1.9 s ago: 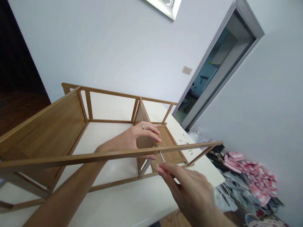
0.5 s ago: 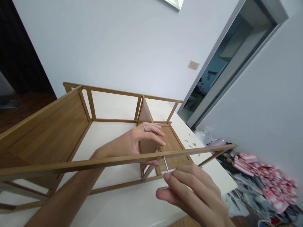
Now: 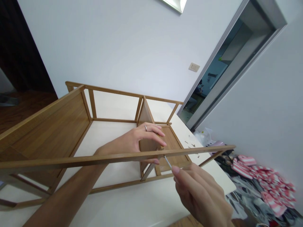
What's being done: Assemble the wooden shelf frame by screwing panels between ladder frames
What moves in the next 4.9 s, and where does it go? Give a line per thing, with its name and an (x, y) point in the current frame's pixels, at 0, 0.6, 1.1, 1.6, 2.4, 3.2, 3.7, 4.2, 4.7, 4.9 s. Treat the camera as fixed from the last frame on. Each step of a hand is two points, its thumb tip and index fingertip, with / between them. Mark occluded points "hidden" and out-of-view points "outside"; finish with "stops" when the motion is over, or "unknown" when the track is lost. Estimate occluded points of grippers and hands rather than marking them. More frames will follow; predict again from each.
right hand: (178, 179)/(170, 167) (172, 182)/(162, 175) (178, 186)/(167, 175) (175, 186)/(164, 172) (175, 184)/(163, 174) (176, 187)/(165, 178) (175, 188)/(165, 180) (171, 187)/(165, 174) (171, 182)/(169, 176) (174, 176)/(173, 167)

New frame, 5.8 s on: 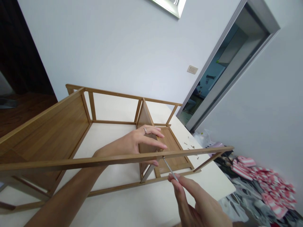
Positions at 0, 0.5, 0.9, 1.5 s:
left hand: (156, 166)/(166, 151) (157, 167)/(166, 150) (157, 165)/(166, 150) (157, 157)/(164, 148)

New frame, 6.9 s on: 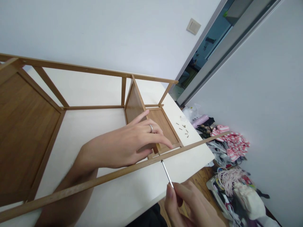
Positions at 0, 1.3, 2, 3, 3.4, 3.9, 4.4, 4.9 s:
wooden shelf panel: (164, 126) (164, 126) (163, 128) (169, 121) (176, 120) (188, 118) (191, 117) (193, 117)
partly assembled wooden shelf frame: (135, 106) (140, 107) (136, 105) (132, 104) (140, 105) (144, 105) (142, 104) (141, 105)
left hand: (151, 146)/(173, 150) (148, 145)/(171, 162) (151, 147)/(170, 160) (150, 148)/(167, 158) (148, 149)/(168, 161) (151, 151)/(168, 162) (151, 149)/(169, 163) (154, 154)/(167, 162)
right hand: (170, 187)/(164, 188) (168, 158)/(168, 154) (152, 155)/(150, 153) (176, 142)/(178, 147) (184, 140)/(191, 144) (199, 135)/(208, 131) (204, 131)/(201, 133) (201, 138)/(206, 129)

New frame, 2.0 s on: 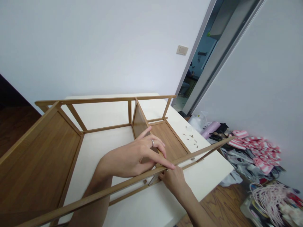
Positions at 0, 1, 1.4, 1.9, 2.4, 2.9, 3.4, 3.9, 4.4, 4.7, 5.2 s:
wooden shelf panel: (169, 141) (170, 133) (177, 132) (187, 128) (189, 127) (192, 127) (194, 127) (196, 129) stops
partly assembled wooden shelf frame: (140, 124) (136, 123) (142, 123) (145, 123) (144, 122) (143, 123) (145, 122) (142, 125) (141, 128) stops
left hand: (156, 158)/(174, 169) (156, 159)/(171, 168) (154, 161)/(173, 170) (157, 162)/(173, 172) (156, 160)/(174, 172) (159, 164)/(172, 171) (156, 162)/(166, 170) (150, 161)/(160, 159) (145, 172)/(162, 152) (162, 172)/(160, 156) (158, 164)/(160, 159)
right hand: (162, 170)/(160, 168) (181, 153)/(186, 158) (190, 150)/(199, 154) (203, 144)/(211, 138) (206, 138)/(204, 141) (206, 146)/(211, 137) (212, 144)/(213, 134) stops

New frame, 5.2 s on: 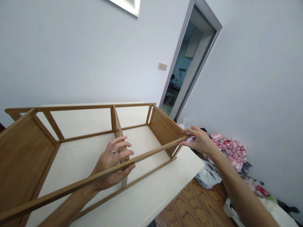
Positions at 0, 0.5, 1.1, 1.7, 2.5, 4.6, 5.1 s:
partly assembled wooden shelf frame: (118, 131) (118, 131) (118, 131) (114, 130) (114, 131) (110, 130) (110, 130)
left hand: (131, 160)/(132, 155) (132, 160)/(134, 153) (131, 161)/(133, 154) (133, 162)/(134, 152) (129, 163)/(133, 148) (130, 167)/(134, 152) (130, 166)/(134, 152)
right hand: (179, 141)/(182, 134) (180, 141)/(182, 134) (188, 139)/(183, 134) (150, 203)/(146, 213) (135, 189)/(129, 192) (137, 173)/(133, 173) (136, 172)/(132, 172)

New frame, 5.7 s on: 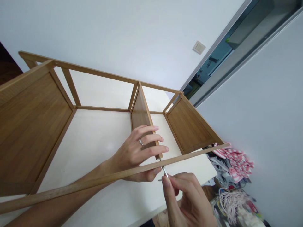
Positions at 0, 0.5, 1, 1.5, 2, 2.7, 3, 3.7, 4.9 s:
silver hex key: (166, 174) (165, 173) (174, 183) (171, 183) (169, 183) (168, 183) (170, 182) (168, 182) (168, 180)
left hand: (160, 165)/(167, 151) (159, 164)/(167, 151) (158, 163)/(167, 151) (158, 163)/(166, 151) (158, 161)/(166, 152) (157, 162)/(167, 152) (157, 161)/(166, 154) stops
right hand: (167, 178)/(165, 182) (167, 178)/(166, 184) (174, 194)/(175, 186) (169, 194)/(174, 188) (172, 193)/(170, 189) (169, 195)/(170, 191) (171, 192)/(175, 192) (170, 196)/(171, 189) (172, 193)/(174, 187)

